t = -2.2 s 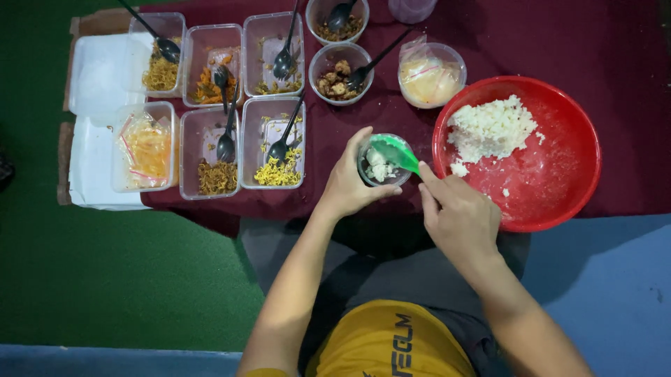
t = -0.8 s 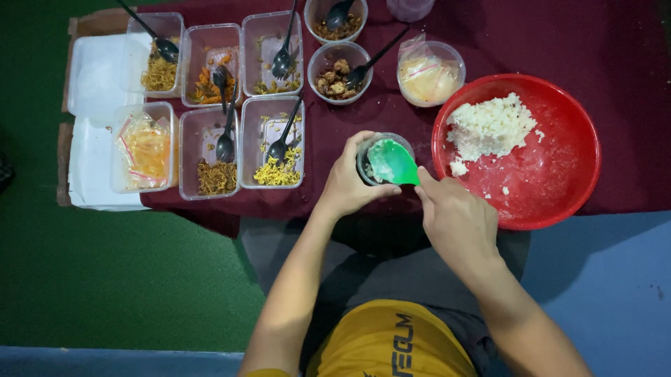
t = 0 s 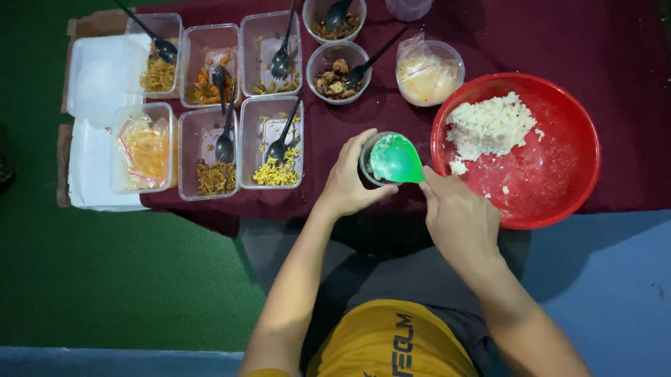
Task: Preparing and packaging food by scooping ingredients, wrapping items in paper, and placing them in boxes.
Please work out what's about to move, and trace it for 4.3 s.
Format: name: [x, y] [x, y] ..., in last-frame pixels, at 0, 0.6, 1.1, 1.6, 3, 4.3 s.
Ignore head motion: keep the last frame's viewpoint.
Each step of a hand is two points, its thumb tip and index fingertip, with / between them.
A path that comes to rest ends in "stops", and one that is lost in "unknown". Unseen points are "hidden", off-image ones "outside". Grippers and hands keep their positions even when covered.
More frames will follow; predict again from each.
green plastic rice paddle: [402, 162] [401, 168] [400, 169] [399, 165] [485, 139] [494, 131]
right hand: [421, 185]/[420, 170] [423, 184]/[422, 175] [424, 181]/[424, 179] [426, 183]/[423, 180] [519, 169]/[517, 159] [528, 171]/[523, 163]

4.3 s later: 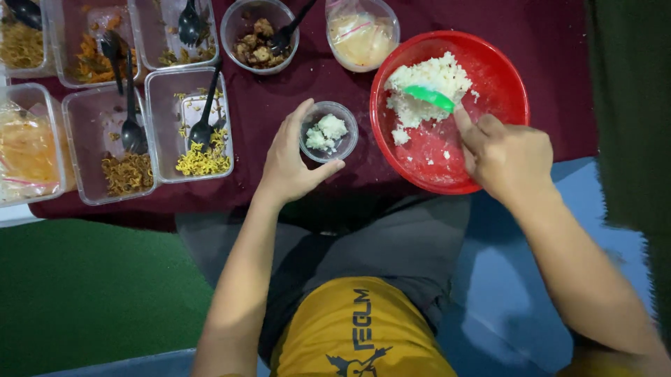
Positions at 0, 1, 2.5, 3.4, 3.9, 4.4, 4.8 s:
green plastic rice paddle: [432, 97] [427, 117] [341, 125] [343, 144] [344, 143] [338, 149] [344, 151]
small clear plastic cup of rice: [328, 132] [332, 135] [326, 140] [328, 143] stops
left hand: [341, 167]/[310, 100] [345, 170]/[314, 105] [344, 175]/[307, 134] [343, 178]/[308, 117] [334, 184]/[316, 116] stops
right hand: [466, 137]/[461, 129] [443, 142]/[455, 145] [368, 168]/[364, 142] [376, 173]/[368, 161] [371, 170]/[375, 172] [367, 170]/[367, 167] [372, 168]/[377, 167]

